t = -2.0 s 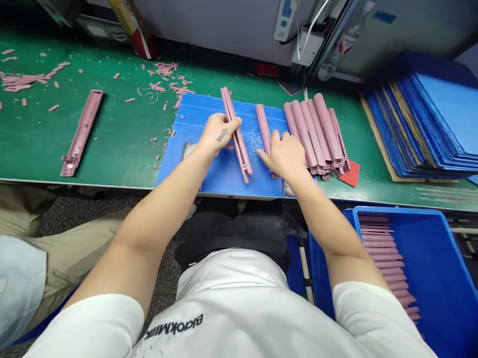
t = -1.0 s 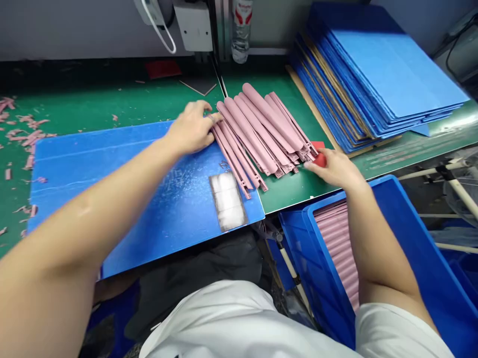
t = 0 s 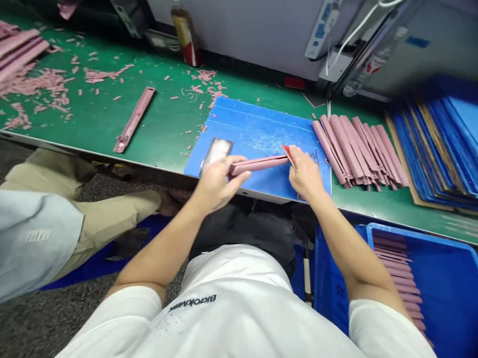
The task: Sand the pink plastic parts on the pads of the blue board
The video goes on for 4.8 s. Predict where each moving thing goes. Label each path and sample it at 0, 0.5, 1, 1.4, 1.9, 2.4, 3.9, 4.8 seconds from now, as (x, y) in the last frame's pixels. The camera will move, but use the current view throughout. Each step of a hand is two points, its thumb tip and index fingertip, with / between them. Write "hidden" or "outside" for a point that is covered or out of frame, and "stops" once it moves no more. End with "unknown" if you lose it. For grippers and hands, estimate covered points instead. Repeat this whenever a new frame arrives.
red sanding pad: (288, 153) (280, 159) (257, 193) (290, 152) (250, 177) (296, 153) (284, 160) (295, 149)
pink plastic part: (258, 164) (257, 175) (266, 171) (255, 156) (260, 162) (250, 160) (245, 105) (245, 105)
pink plastic part: (329, 152) (329, 152) (329, 152) (329, 152) (329, 152) (329, 152) (271, 166) (265, 154)
left hand: (247, 174)/(246, 163) (250, 186)/(253, 177) (252, 188)/(256, 179) (241, 169)/(241, 158) (245, 176)/(247, 165) (229, 168)/(227, 157) (254, 179)/(254, 172) (249, 166)/(247, 161)
right hand: (288, 172)/(278, 150) (284, 179)/(269, 159) (282, 182)/(263, 165) (290, 167)/(283, 145) (277, 168)/(258, 152) (299, 162)/(292, 144) (301, 176)/(288, 157) (298, 167)/(286, 151)

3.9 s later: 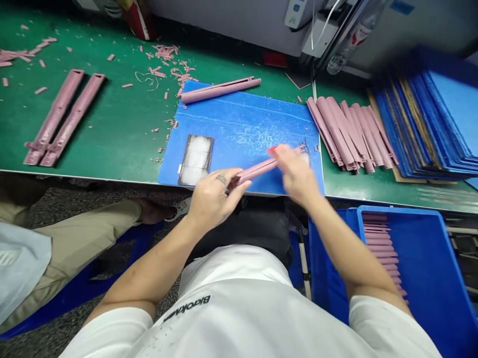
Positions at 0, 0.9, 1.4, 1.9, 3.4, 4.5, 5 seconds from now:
red sanding pad: (273, 152) (283, 137) (330, 158) (386, 133) (255, 176) (253, 153) (296, 169)
pink plastic part: (263, 167) (254, 153) (236, 103) stops
pink plastic part: (323, 130) (323, 130) (323, 130) (312, 138) (237, 183) (231, 175) (235, 116)
pink plastic part: hidden hidden (386, 127) (380, 134) (349, 120) stops
left hand: (246, 182)/(244, 173) (237, 167)/(234, 160) (271, 113)/(281, 100) (281, 121)/(284, 119) (210, 200)/(211, 192) (205, 190)/(201, 187) (257, 133)/(264, 122)
right hand: (293, 168)/(278, 150) (289, 160)/(275, 142) (323, 171)/(324, 150) (389, 134)/(384, 134) (276, 179)/(264, 158) (264, 173)/(247, 151) (302, 180)/(297, 152)

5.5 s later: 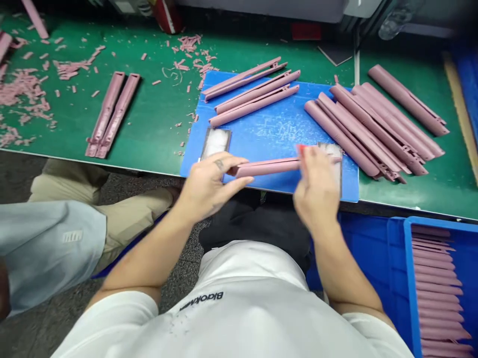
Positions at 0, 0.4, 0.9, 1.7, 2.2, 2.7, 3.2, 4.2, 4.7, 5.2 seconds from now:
red sanding pad: (301, 155) (278, 172) (298, 153) (274, 152) (338, 156) (322, 160) (300, 165) (270, 151) (288, 151) (342, 161)
pink plastic part: (270, 167) (283, 176) (279, 164) (274, 165) (246, 117) (253, 113) stops
pink plastic part: (341, 138) (341, 138) (341, 138) (341, 138) (341, 138) (317, 135) (260, 188) (254, 170) (250, 159) (258, 119)
left hand: (246, 179)/(247, 166) (249, 198)/(253, 186) (245, 177)/(245, 163) (247, 180)/(244, 169) (244, 129)/(237, 106) (272, 138)/(281, 128) (239, 208)/(243, 190) (237, 191)/(239, 176) (225, 170)/(223, 160) (228, 136)/(227, 122)
right hand: (307, 182)/(299, 152) (309, 184)/(293, 158) (305, 168)/(300, 135) (304, 168)/(289, 143) (338, 172)/(340, 140) unknown

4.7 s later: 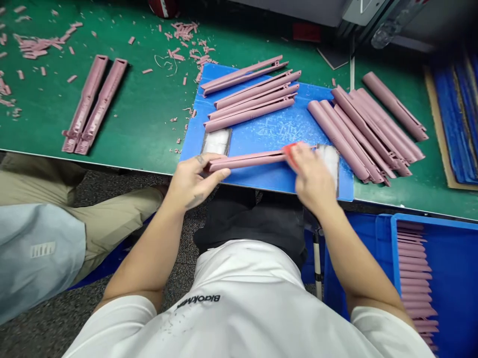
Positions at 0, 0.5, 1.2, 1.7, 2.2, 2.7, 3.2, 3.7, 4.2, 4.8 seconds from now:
red sanding pad: (290, 152) (342, 164) (346, 165) (347, 167) (352, 170) (305, 161) (338, 160) (258, 170) (268, 173) (305, 148)
pink plastic part: (258, 89) (258, 89) (258, 89) (245, 92) (253, 78) stops
pink plastic part: (253, 102) (253, 102) (253, 102) (240, 106) (248, 91) stops
pink plastic part: (249, 113) (249, 113) (249, 113) (230, 115) (245, 103) stops
pink plastic part: (255, 159) (260, 119) (256, 123) (264, 119) (261, 109) stops
pink plastic part: (338, 140) (338, 140) (338, 140) (338, 140) (343, 145) (297, 176) (292, 181) (282, 167) (281, 169) (278, 169)
left hand: (230, 170)/(226, 159) (229, 134)/(228, 119) (300, 99)/(293, 107) (298, 104)/(287, 100) (318, 114)/(321, 114) (268, 188)/(267, 173) (263, 192)/(265, 178) (261, 188)/(256, 174) (264, 192)/(254, 179) (262, 191)/(258, 176)
right hand: (305, 172)/(293, 146) (342, 175)/(346, 147) (345, 176)/(351, 147) (347, 177)/(355, 148) (347, 176)/(350, 150) (315, 186)/(307, 157) (329, 180)/(322, 151) (288, 183)/(267, 157) (304, 175)/(283, 151) (305, 170)/(303, 137)

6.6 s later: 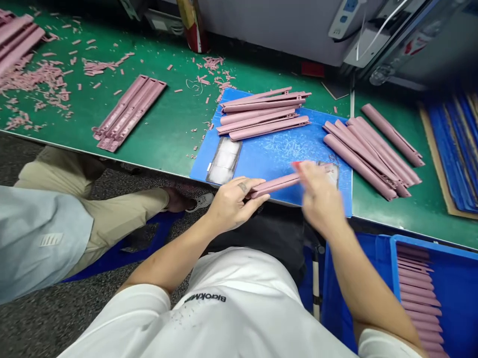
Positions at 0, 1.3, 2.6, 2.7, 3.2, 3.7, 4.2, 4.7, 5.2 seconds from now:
red sanding pad: (297, 167) (310, 160) hidden hidden hidden hidden hidden hidden hidden
red and black sanding pad: (336, 89) (336, 89) (336, 89) (336, 89) (336, 89) (308, 132) (272, 186) (311, 171) (316, 160)
pink plastic part: (284, 182) (267, 173) (261, 112) stops
pink plastic part: (359, 167) (359, 167) hidden hidden (298, 169) (295, 167) (302, 182) (300, 186) (286, 173)
left hand: (268, 197)/(268, 184) (246, 186)/(244, 178) unknown
right hand: (311, 183)/(297, 161) (314, 174)/(304, 153) (319, 235)/(314, 229) unknown

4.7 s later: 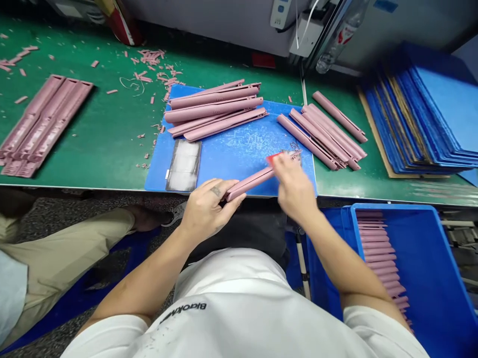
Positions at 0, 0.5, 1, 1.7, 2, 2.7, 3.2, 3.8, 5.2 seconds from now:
red and black sanding pad: (275, 160) (276, 149) (267, 145) (318, 159) (321, 158) (296, 158) (293, 157) (247, 171) (338, 163)
pink plastic part: (260, 177) (245, 167) (240, 169) (236, 125) (229, 130) stops
pink plastic part: (307, 141) (307, 141) (307, 141) (307, 141) (308, 139) (269, 177) (255, 163) (266, 168) hidden
pink plastic part: hidden hidden hidden (319, 136) (319, 136) (319, 136) (319, 136) (319, 136) (301, 139)
left hand: (243, 194)/(242, 185) (232, 183)/(230, 166) (231, 188)/(231, 174) (215, 141)/(211, 125) (287, 119)/(293, 119) (254, 192)/(253, 181) (230, 172)/(231, 162) (244, 188)/(243, 177) (276, 143)/(283, 136)
right hand: (290, 172)/(277, 152) (278, 169)/(266, 146) (273, 170)/(252, 152) (316, 167)/(317, 146) (319, 167)/(322, 148) (288, 181)/(272, 157) (304, 169)/(296, 147) (278, 178)/(255, 158) (332, 170)/(339, 149)

